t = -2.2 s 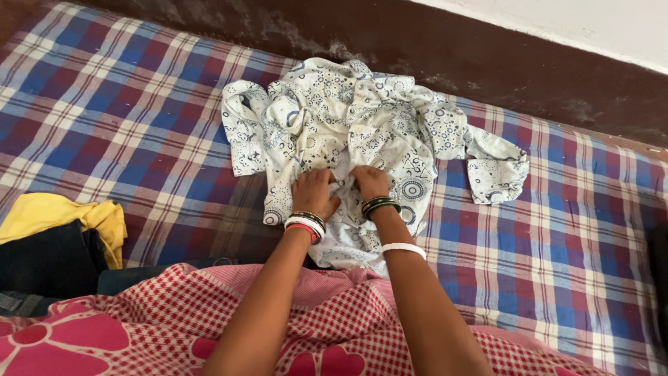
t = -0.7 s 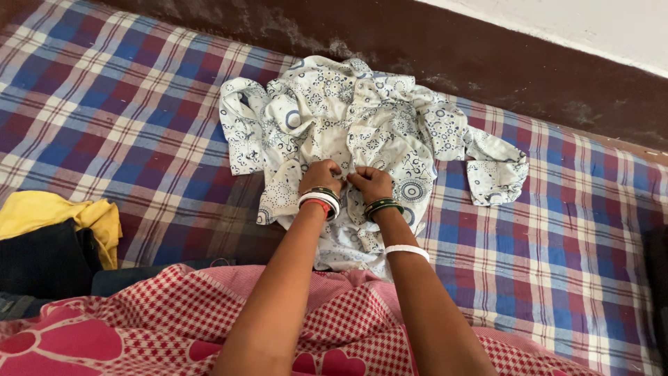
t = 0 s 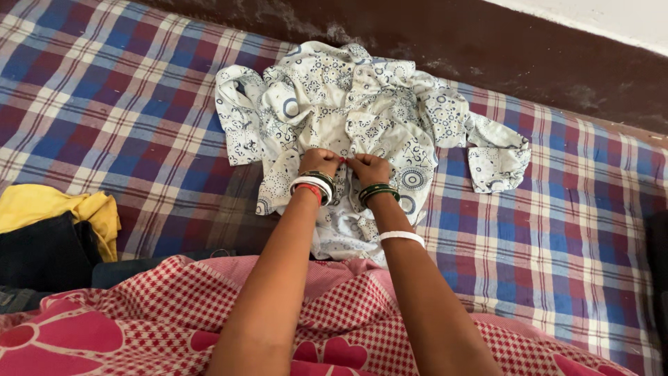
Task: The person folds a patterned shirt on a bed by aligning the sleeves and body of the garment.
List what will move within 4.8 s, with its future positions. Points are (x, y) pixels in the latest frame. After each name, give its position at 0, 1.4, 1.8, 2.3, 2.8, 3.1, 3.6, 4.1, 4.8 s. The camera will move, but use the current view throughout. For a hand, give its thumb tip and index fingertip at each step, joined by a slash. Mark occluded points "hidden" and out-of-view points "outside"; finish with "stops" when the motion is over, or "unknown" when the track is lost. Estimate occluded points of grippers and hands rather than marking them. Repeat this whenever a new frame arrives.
left hand: (340, 159)/(339, 160) (342, 156)/(341, 156) (357, 89)/(347, 76) (321, 135)/(322, 134) (327, 142)/(327, 140) (327, 145)/(327, 146) (337, 141)/(336, 142) (336, 140)/(334, 142) (341, 145)/(336, 147)
right hand: (348, 160)/(350, 161) (352, 158)/(351, 157) (363, 110)/(360, 95) (343, 144)/(343, 144) (341, 143)/(346, 144) (345, 146)/(346, 149) (344, 148)/(347, 146) (345, 145)/(345, 142) (343, 152)/(345, 147)

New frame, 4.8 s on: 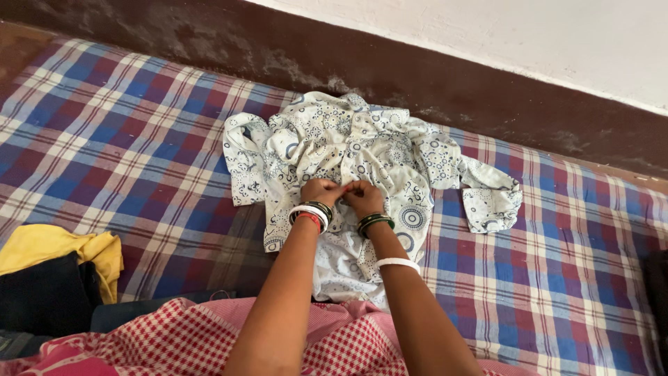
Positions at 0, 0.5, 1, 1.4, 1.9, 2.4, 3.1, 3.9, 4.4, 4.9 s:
white shirt with blue circle pattern: (348, 175) (347, 176) (350, 179) (351, 187) (351, 193) (358, 191) (361, 195) (426, 167) (420, 126) (399, 160)
left hand: (344, 188)/(338, 190) (340, 184)/(338, 187) (342, 204)/(334, 208) (311, 214)/(317, 212) (332, 230)/(324, 227) (347, 197)/(341, 191) (360, 150)/(337, 102) (428, 107)/(401, 103) (329, 103)/(333, 123) (333, 200)/(313, 155)
right hand: (345, 194)/(347, 189) (347, 191)/(343, 190) (351, 219)/(358, 210) (387, 209)/(378, 196) (369, 233)/(362, 225) (409, 189)/(419, 178) (419, 193)/(441, 174) (456, 157)/(471, 139) (376, 156)/(379, 126) (364, 205)/(363, 210)

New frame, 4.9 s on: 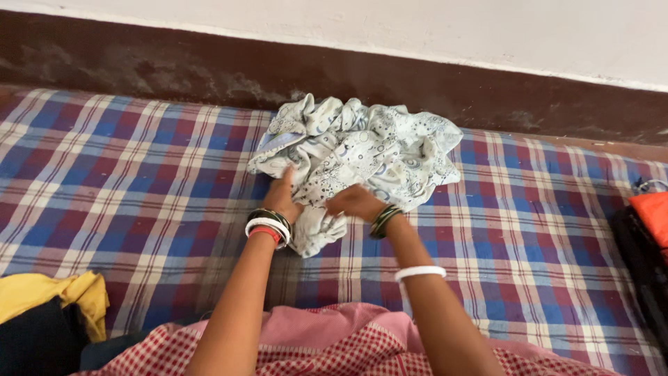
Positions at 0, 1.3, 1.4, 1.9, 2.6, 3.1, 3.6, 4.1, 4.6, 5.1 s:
white shirt with blue circle pattern: (357, 159) (349, 168) (351, 168) (352, 174) (348, 178) (338, 198) (344, 200) (338, 182) (335, 185) (346, 181)
left hand: (301, 206)/(275, 165) (292, 182)/(256, 165) (300, 173)/(257, 154) (260, 182)/(232, 172) (285, 191)/(274, 160) (260, 194)/(229, 183) (306, 147)/(302, 145) (284, 97)/(251, 71) (266, 111)/(252, 120) (242, 95)/(244, 100)
right hand: (329, 206)/(329, 211) (421, 191)/(457, 193) (421, 192)/(436, 194) (447, 201)/(461, 200) (402, 205)/(414, 183) (433, 229)/(446, 234) (376, 163)/(386, 141) (414, 133)/(431, 115) (410, 132)/(443, 112) (448, 108)/(447, 112)

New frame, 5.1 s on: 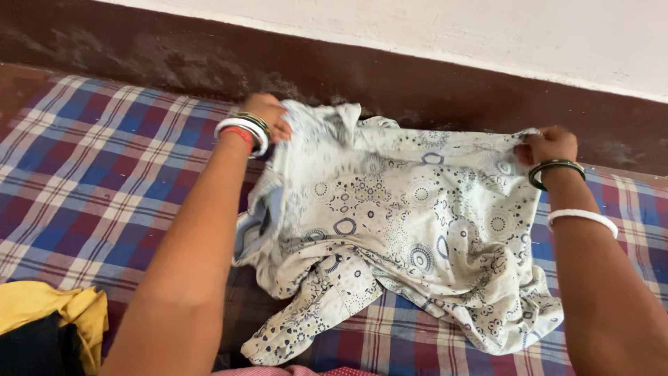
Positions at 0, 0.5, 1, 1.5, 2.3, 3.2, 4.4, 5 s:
white shirt with blue circle pattern: (391, 214) (383, 206) (389, 217) (391, 213) (364, 219) (373, 227) (364, 217) (358, 202)
left hand: (285, 110)/(286, 114) (336, 180)/(331, 143) (316, 198)/(313, 191) (297, 222)/(295, 219) (219, 245)/(210, 234) (320, 259)/(323, 226) (320, 247)/(314, 242) (347, 280)/(346, 267)
right hand: (524, 138)/(521, 142) (406, 175)/(415, 160) (337, 302)/(330, 277) (426, 160)/(416, 139) (431, 273)/(437, 275) (385, 297)/(390, 284) (541, 240)/(537, 229) (576, 219)/(582, 205)

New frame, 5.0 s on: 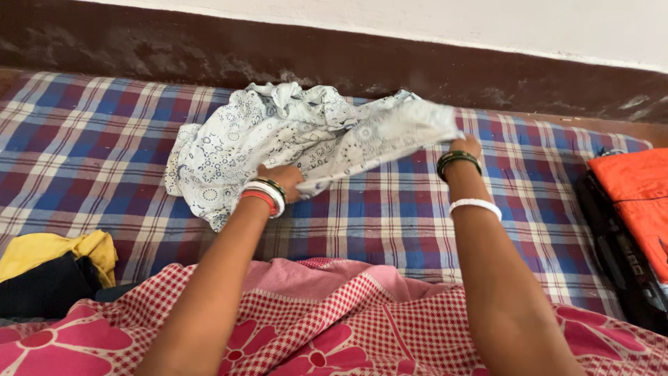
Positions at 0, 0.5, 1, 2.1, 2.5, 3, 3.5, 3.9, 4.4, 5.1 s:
white shirt with blue circle pattern: (303, 144) (291, 152) (271, 169) (281, 182) (277, 181) (273, 177) (271, 178) (277, 180) (278, 181) (300, 167)
left hand: (299, 197)/(299, 190) (270, 186)/(285, 186) (252, 178)/(235, 187) (279, 152)/(272, 161) (287, 170)/(285, 171) (290, 172)/(288, 182) (276, 171)/(276, 176) (260, 159)/(243, 152) (288, 157)/(291, 156) (388, 200)/(364, 171)
right hand: (458, 137)/(462, 128) (288, 185)/(272, 189) (304, 177)/(297, 172) (345, 141)/(360, 136) (378, 142)/(379, 143) (288, 122)/(289, 108) (303, 82)/(305, 67) (277, 132)/(290, 127) (353, 136)/(357, 132) (414, 134)/(428, 122)

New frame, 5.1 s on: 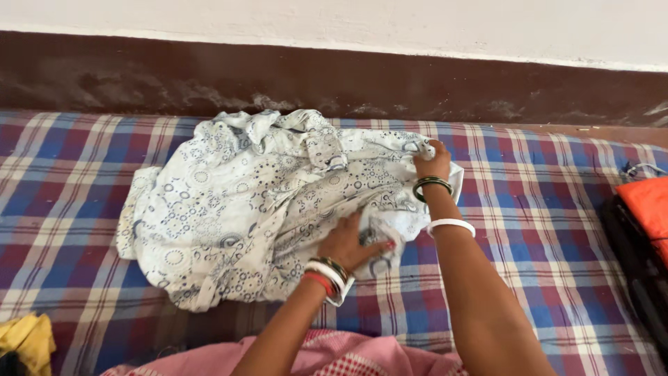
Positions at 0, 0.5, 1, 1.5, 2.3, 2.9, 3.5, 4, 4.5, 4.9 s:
white shirt with blue circle pattern: (282, 204) (282, 203) (310, 212) (308, 208) (319, 205) (325, 211) (316, 210) (316, 212) (327, 217) (333, 220)
left hand: (387, 255)/(357, 213) (398, 263)/(397, 263) (471, 288)/(467, 278) (418, 225)/(415, 226) (475, 219)/(468, 221) (491, 312)/(477, 298) (436, 254)/(426, 236) (445, 261)/(448, 229) (524, 304)/(534, 287) (449, 262)/(451, 246)
right hand: (416, 157)/(432, 143) (415, 139)/(420, 135) (431, 123)/(439, 107) (478, 186)/(478, 185) (492, 179)/(483, 182) (486, 228)/(499, 244) (493, 187)/(465, 194) (453, 207)/(456, 205) (528, 208)/(524, 204) (442, 203)/(449, 193)

